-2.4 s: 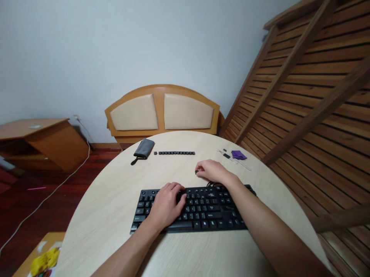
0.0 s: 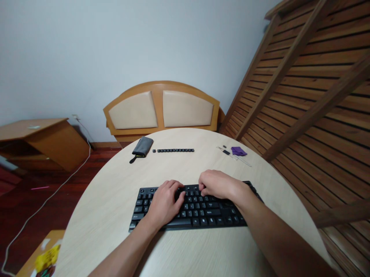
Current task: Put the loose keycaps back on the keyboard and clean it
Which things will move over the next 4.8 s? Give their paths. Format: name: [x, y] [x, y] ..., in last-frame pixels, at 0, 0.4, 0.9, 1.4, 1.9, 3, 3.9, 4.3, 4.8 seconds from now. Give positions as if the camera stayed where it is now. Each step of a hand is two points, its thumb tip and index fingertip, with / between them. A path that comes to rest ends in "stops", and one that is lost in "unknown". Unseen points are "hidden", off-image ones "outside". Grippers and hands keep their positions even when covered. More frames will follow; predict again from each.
black keyboard: [194, 206] [194, 206] [194, 206] [188, 203] [183, 202] stops
black keycap: [201, 189] [201, 189] [201, 189] [194, 187] hidden hidden hidden hidden hidden
black keycap: [193, 150] [193, 150] [193, 150] [193, 150] [193, 150] [198, 174] [196, 180] stops
left hand: [183, 192]/[184, 190] [183, 192]/[185, 189] [183, 192]/[184, 190] [175, 189]/[176, 189] [185, 197]/[185, 182] [186, 195]/[185, 183] [196, 184]/[196, 182] stops
right hand: [204, 194]/[202, 193] [204, 194]/[201, 193] [203, 195]/[201, 193] [195, 191]/[194, 191] [192, 173]/[190, 170] [200, 175]/[197, 174] [200, 181]/[196, 183] stops

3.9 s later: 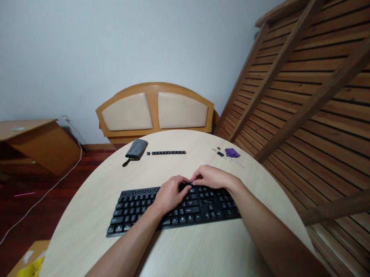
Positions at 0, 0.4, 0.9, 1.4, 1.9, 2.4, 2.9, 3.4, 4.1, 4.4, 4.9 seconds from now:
black keycap: [184, 152] [184, 152] [184, 152] [184, 152] [184, 152] [184, 152] [184, 152] [186, 153] [186, 160] [185, 170] [187, 184]
left hand: [190, 186]/[190, 184] [191, 187]/[191, 184] [191, 186]/[191, 185] [190, 186]/[191, 185] [190, 186]/[191, 185] [191, 186]/[191, 186] [190, 185]/[191, 185] [183, 160]/[187, 157] [184, 161]/[187, 162] [182, 170]/[186, 169] [185, 184]/[189, 181]

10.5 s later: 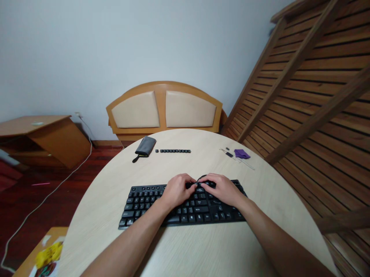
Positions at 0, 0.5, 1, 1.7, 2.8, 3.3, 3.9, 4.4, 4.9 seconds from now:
black keycap: [189, 152] [189, 152] [189, 152] [190, 153] [196, 177] stops
left hand: [195, 185]/[196, 185] [196, 186]/[196, 180] [197, 199]/[196, 183] [196, 198]/[196, 183] [196, 204]/[197, 187] stops
right hand: [202, 184]/[198, 183] [203, 184]/[199, 183] [204, 174]/[203, 177] [192, 155]/[190, 153] [198, 179]/[196, 180] stops

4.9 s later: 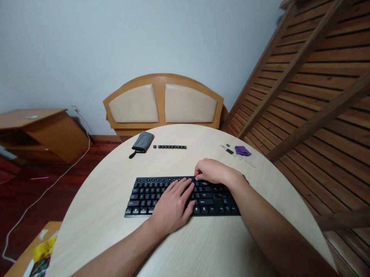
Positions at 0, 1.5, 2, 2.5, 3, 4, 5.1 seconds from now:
black keycap: [185, 147] [192, 163] [191, 175] [190, 177] stops
right hand: [198, 178]/[196, 179] [194, 164]/[194, 164] [194, 175]/[192, 177] stops

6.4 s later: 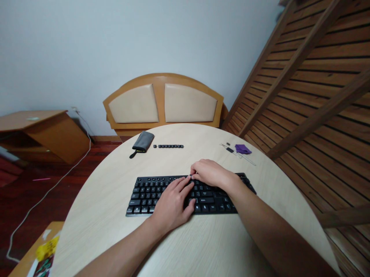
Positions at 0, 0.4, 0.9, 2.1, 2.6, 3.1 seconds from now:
black keycap: [155, 146] [155, 146] [155, 146] [156, 148] [156, 149] [148, 169]
left hand: [193, 200]/[194, 183] [193, 200]/[195, 184] [194, 196]/[197, 184] [155, 150]/[155, 150] [159, 149]/[156, 149] [150, 170]/[150, 168]
right hand: [193, 176]/[192, 176] [194, 176]/[193, 177] [198, 177]/[196, 177] [210, 173]/[205, 175] [202, 175]/[197, 170] [170, 211]/[167, 174]

